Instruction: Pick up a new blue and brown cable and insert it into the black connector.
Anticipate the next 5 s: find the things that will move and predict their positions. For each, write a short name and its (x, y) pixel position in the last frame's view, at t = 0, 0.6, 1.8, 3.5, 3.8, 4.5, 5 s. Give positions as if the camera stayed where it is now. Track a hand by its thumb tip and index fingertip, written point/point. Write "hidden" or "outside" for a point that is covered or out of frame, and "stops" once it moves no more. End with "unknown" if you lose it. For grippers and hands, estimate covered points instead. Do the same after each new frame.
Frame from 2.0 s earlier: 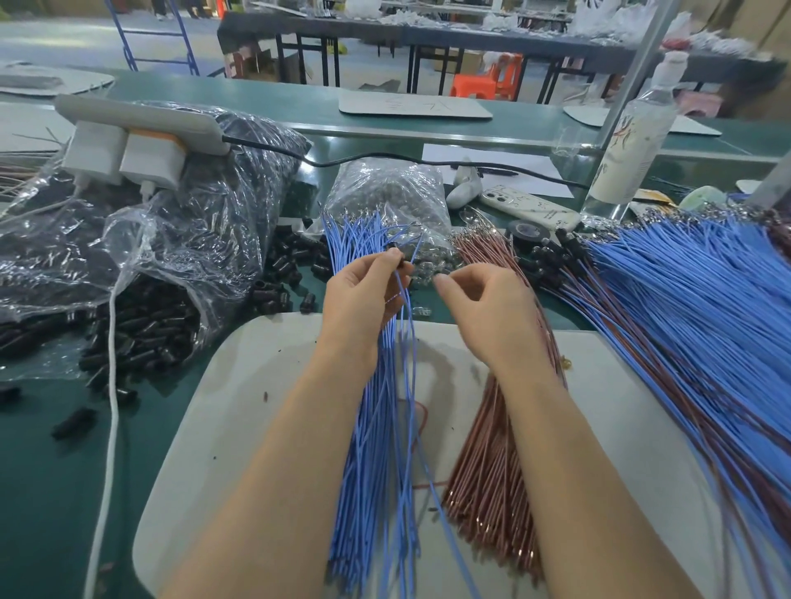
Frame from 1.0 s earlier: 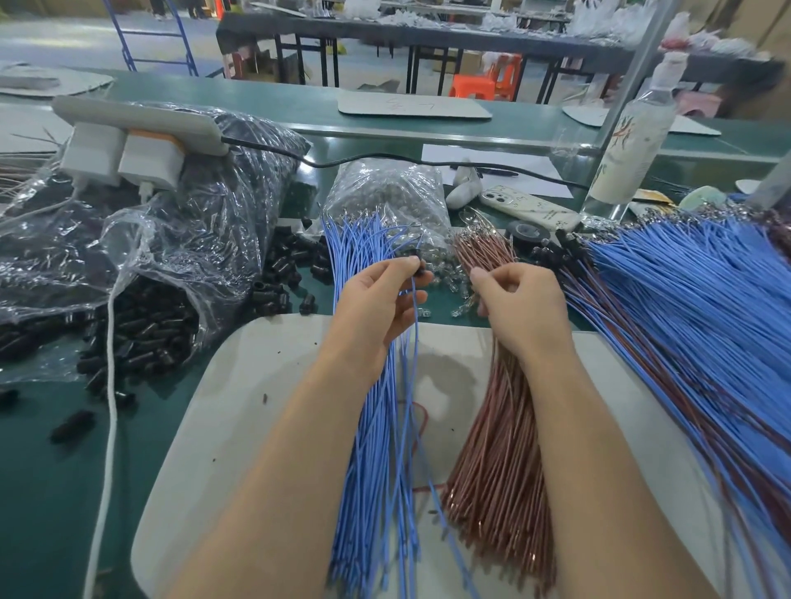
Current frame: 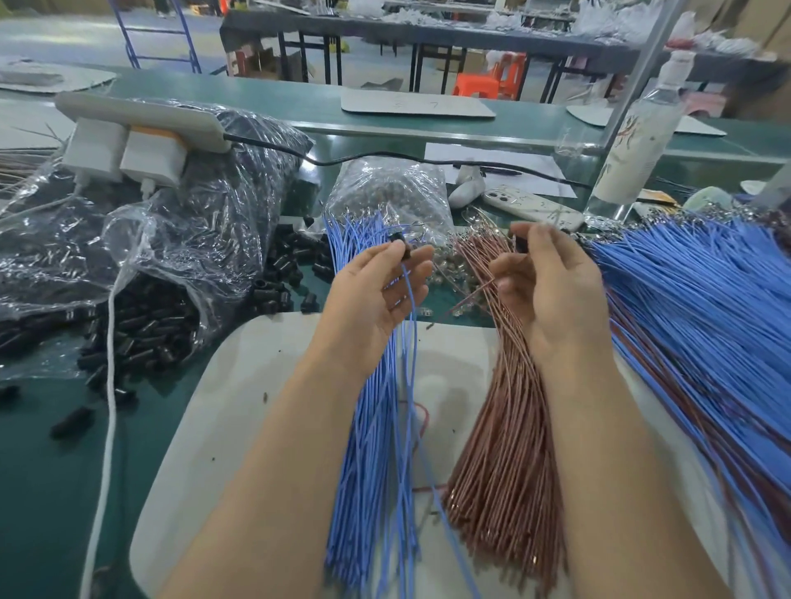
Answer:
black connector: (398, 241) (442, 269) (444, 271) (429, 252) (425, 249) (395, 227) (346, 213)
blue cable: (412, 395) (412, 392) (395, 411) (413, 397) (409, 396) (397, 393) (334, 386)
brown cable: (497, 282) (598, 219) (614, 339) (417, 403) (422, 402) (405, 399) (359, 386)
bundle of blue cables: (373, 401) (373, 401) (373, 401) (373, 401) (373, 401) (373, 401) (363, 379)
left hand: (403, 245)/(409, 248) (442, 281)/(445, 273) (442, 275)/(449, 261) (428, 259)/(431, 253) (424, 256)/(427, 253) (388, 232)/(404, 238) (348, 218)/(370, 218)
right hand: (530, 222)/(505, 224) (500, 240)/(489, 242) (473, 231)/(456, 226) unknown

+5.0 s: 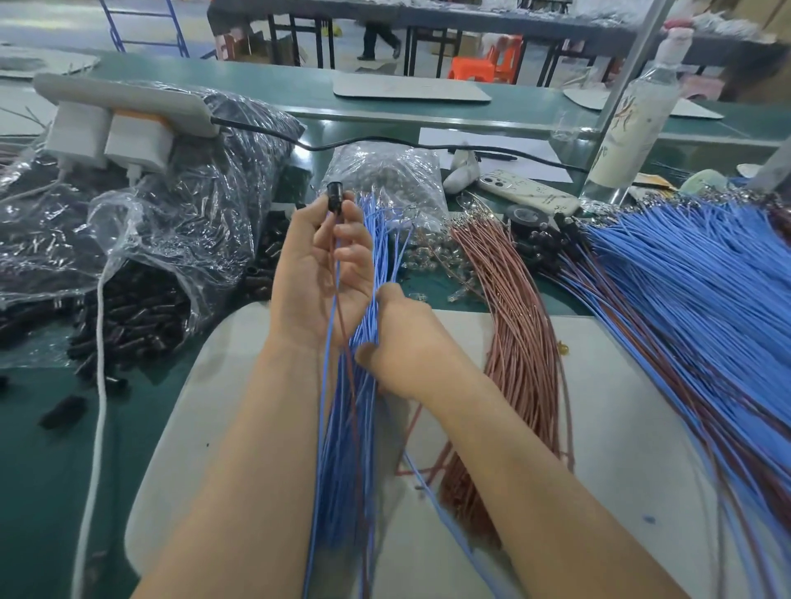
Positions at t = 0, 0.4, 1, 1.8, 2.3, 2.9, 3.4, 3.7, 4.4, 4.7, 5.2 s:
black connector: (335, 195) (365, 196) (430, 246) (438, 250) (439, 253) (441, 259) stops
blue cable: (326, 371) (381, 368) (311, 351) (303, 367) (300, 374) stops
brown cable: (351, 371) (398, 381) (386, 405) (382, 413) (384, 412) (383, 417) stops
left hand: (338, 200)/(360, 200) (365, 207)/(377, 201) (426, 260)/(440, 239) (443, 262)/(448, 245) (441, 265)/(446, 246) (444, 275)/(456, 251) (443, 272)/(452, 251) (440, 268)/(450, 247) (438, 276)/(452, 254) stops
right hand: (357, 342)/(375, 311) (371, 326)/(373, 293) (446, 256)/(442, 247) (437, 272)/(422, 270) (441, 273)/(431, 284) (446, 279)/(438, 285) (440, 279)/(430, 282) (438, 272)/(425, 270) stops

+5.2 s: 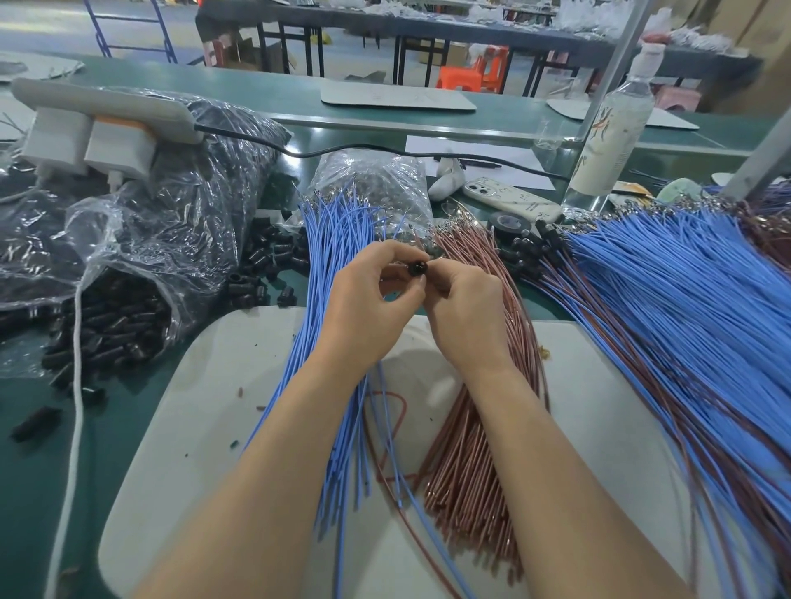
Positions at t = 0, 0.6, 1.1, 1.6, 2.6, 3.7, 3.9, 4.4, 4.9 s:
black connector: (418, 267) (423, 268) (355, 223) (386, 240) (402, 261) (416, 267) (413, 277) (405, 284) (416, 289)
blue cable: (283, 385) (285, 385) (331, 422) (293, 356) (283, 387) (280, 390) (282, 385) (294, 360) (294, 360)
small clear plastic insert: hidden hidden hidden hidden (434, 242) (428, 260) (427, 263) (415, 273) (425, 281)
left hand: (417, 280)/(429, 261) (425, 284)/(434, 261) (361, 229)/(371, 208) (393, 249)/(387, 239) (393, 268)/(404, 271) (405, 269)/(415, 259) (416, 279)/(422, 266) (411, 283)/(414, 280) (423, 289)/(423, 285)
right hand: (421, 279)/(407, 275) (427, 281)/(414, 283) (455, 273)/(442, 265) (414, 272)/(413, 266) (445, 239)/(433, 219) (433, 254)/(430, 255) (433, 261)/(429, 262) (420, 270)/(417, 271) (427, 277)/(422, 284)

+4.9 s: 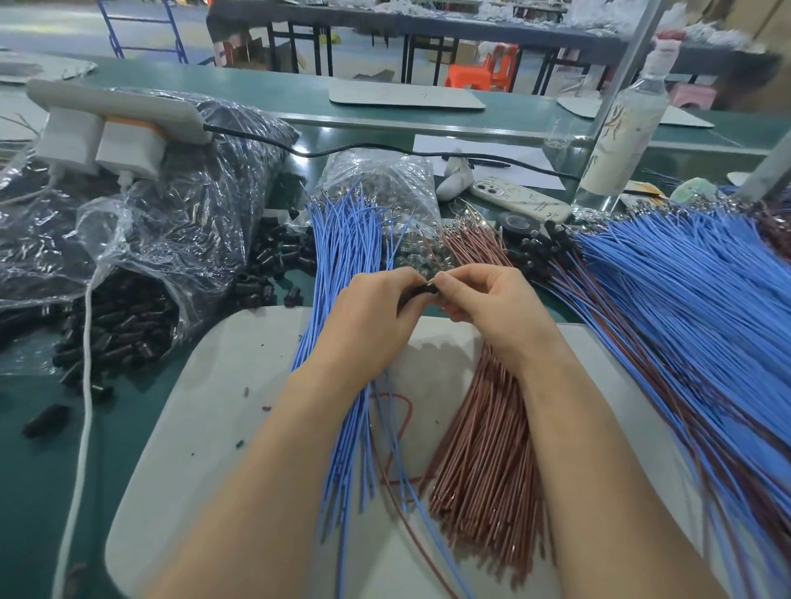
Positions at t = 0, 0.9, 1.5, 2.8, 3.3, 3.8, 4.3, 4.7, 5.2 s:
black connector: (423, 290) (418, 310) (401, 266) (428, 263) (419, 272) (414, 277) (423, 278) (422, 283) (430, 289)
blue cable: (299, 361) (311, 452) (326, 437) (328, 439) (329, 440) (329, 441) (330, 445) stops
brown cable: (372, 438) (356, 452) (372, 425) (382, 427) (354, 440) (355, 441) (361, 445) (368, 441) (369, 443)
small clear plastic insert: (431, 282) (499, 256) hidden (439, 251) (427, 261) (424, 264) (430, 269) (429, 275) (436, 283)
left hand: (429, 290)/(430, 286) (424, 303)/(422, 312) (404, 273)/(409, 261) (428, 273)/(435, 261) (419, 278)/(426, 272) (421, 284)/(421, 278) (433, 283)/(424, 289) (432, 286)/(423, 296) (436, 296)/(426, 306)
right hand: (433, 278)/(428, 285) (497, 240)/(482, 256) (457, 299)/(444, 290) (445, 244)/(443, 243) (428, 261)/(430, 261) (425, 261)/(419, 267) (429, 260)/(421, 276) (429, 263)/(424, 283) (431, 274)/(431, 295)

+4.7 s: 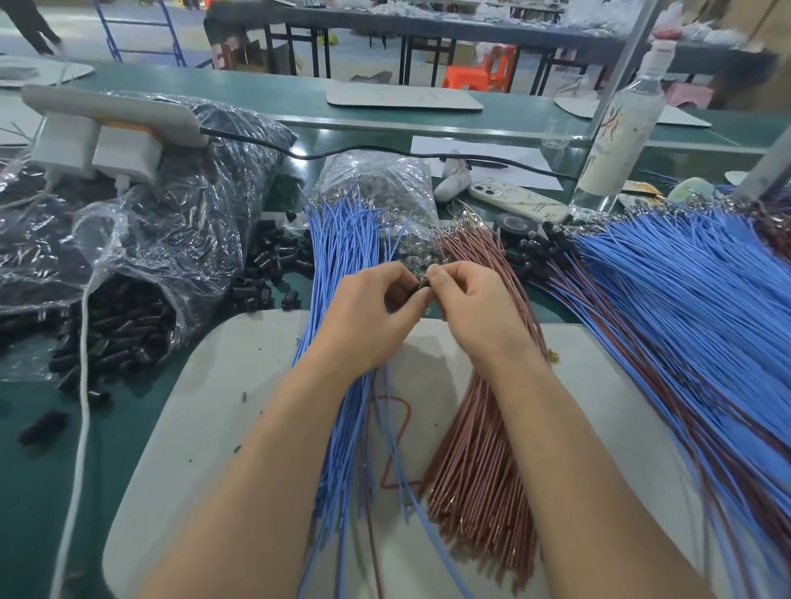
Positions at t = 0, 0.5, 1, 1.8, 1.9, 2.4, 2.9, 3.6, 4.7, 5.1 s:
black connector: (420, 285) (428, 291) (427, 284) (405, 265) (407, 266) (414, 273) (422, 283) (420, 281) (404, 269) (410, 275)
brown cable: (367, 445) (367, 446) (362, 443) (355, 437) (356, 438) (357, 441) (347, 453) (347, 449) (359, 442) (356, 444)
small clear plastic insert: (426, 277) (434, 285) (472, 263) (419, 263) (419, 262) (426, 267) (429, 271) (431, 271) (418, 264) (422, 268)
left hand: (430, 288)/(421, 299) (434, 298)/(424, 308) (437, 290)/(429, 298) (407, 273)/(413, 260) (409, 272)/(415, 259) (414, 277)/(428, 265) (422, 290)/(431, 279) (421, 289)/(428, 278) (404, 280)/(414, 264) (408, 284)/(424, 271)
right hand: (427, 265)/(422, 285) (429, 276)/(429, 297) (479, 248)/(464, 271) (426, 262)/(423, 255) (427, 262)/(421, 255) (434, 269)/(421, 261) (438, 274)/(428, 268) (433, 263)/(432, 268) (425, 262)/(424, 257) (428, 272)/(420, 269)

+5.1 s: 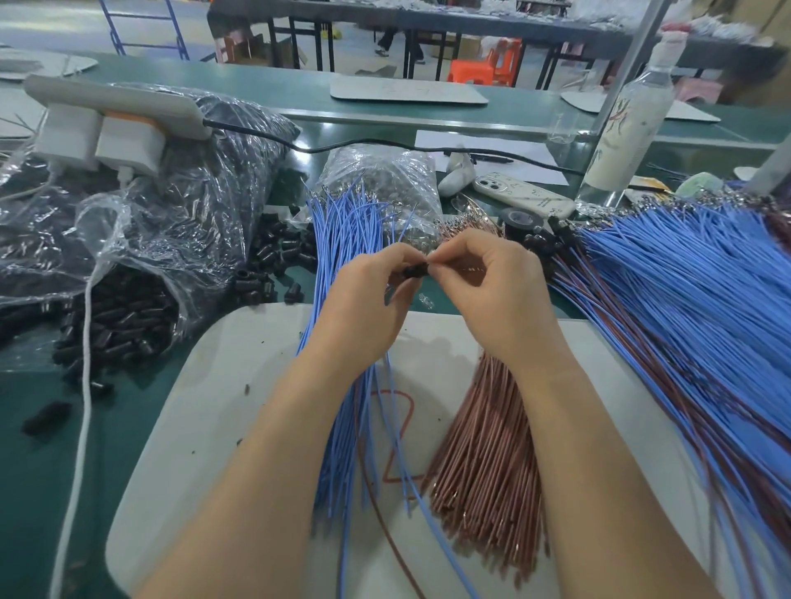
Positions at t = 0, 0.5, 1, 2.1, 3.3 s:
black connector: (415, 269) (428, 268) (423, 276) (418, 286) (414, 256)
blue cable: (331, 438) (323, 440) (324, 440) (328, 441) (337, 401)
brown cable: (361, 438) (353, 440) (344, 434) (347, 441) (375, 391)
small clear plastic insert: (428, 262) (441, 258) (429, 267) (425, 280) (417, 250)
left hand: (414, 279)/(430, 265) (427, 275)/(433, 274) (425, 283)/(432, 280) (434, 289)/(428, 290) (425, 259)/(405, 273)
right hand: (434, 267)/(426, 263) (445, 256)/(444, 248) (434, 268)/(431, 261) (425, 274)/(423, 284) (416, 250)/(419, 267)

